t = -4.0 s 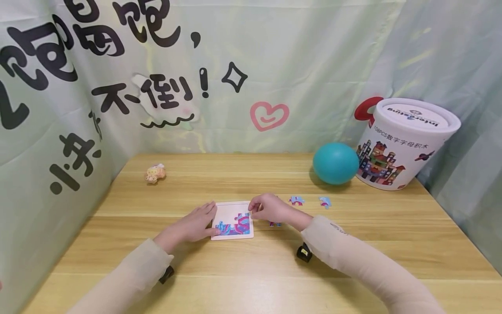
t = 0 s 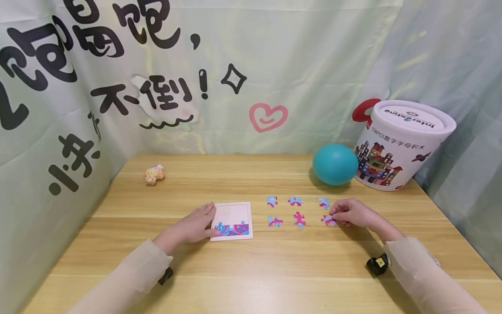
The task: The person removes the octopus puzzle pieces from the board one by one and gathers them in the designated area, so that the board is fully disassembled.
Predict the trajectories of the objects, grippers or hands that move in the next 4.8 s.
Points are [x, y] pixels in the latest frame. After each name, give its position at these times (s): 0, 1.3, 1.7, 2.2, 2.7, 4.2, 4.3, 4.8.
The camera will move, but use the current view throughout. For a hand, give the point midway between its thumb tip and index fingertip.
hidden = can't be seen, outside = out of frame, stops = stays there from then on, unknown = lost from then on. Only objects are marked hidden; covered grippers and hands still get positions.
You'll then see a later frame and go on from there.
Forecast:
mostly blue puzzle corner piece: [220, 229] [220, 229] [220, 229] [220, 230] [220, 229] [231, 226] [237, 225] [269, 235]
right hand: [337, 217] [244, 223] [229, 228] [226, 227] [226, 226] [236, 221] [243, 220] [278, 232]

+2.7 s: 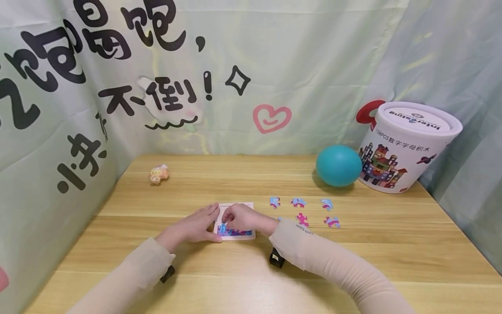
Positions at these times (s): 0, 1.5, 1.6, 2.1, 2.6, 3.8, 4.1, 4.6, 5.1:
mostly blue puzzle corner piece: [223, 229] [233, 226] [240, 225] [271, 236] [281, 247] stops
right hand: [229, 226] [239, 221] [246, 221] [280, 233] [289, 243] [258, 228] [246, 228] [239, 228] [240, 231]

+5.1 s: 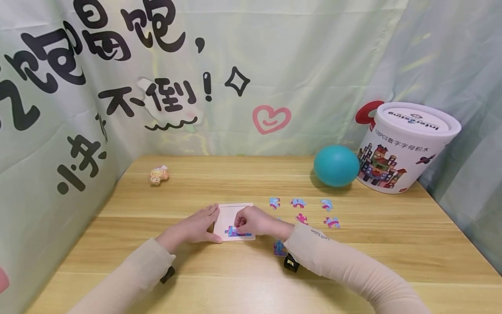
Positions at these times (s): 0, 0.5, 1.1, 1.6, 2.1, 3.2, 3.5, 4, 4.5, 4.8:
blue and purple puzzle edge piece: [233, 231] [232, 230] [234, 229] [251, 226] [292, 238] [307, 250] stops
right hand: [240, 231] [241, 229] [243, 228] [263, 225] [300, 235] [315, 246] [312, 243] [276, 228] [254, 228] [251, 228]

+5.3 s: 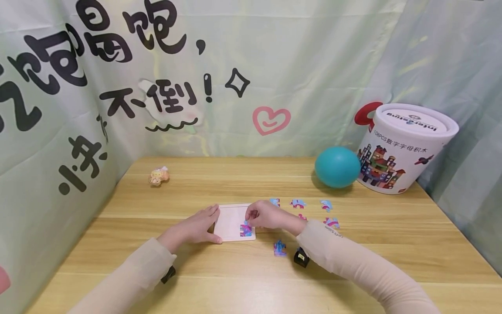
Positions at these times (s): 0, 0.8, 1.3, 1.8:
magenta and blue puzzle corner piece: [246, 229] [253, 226] [290, 224] [324, 234]
right hand: [252, 226] [259, 222] [295, 218] [331, 229]

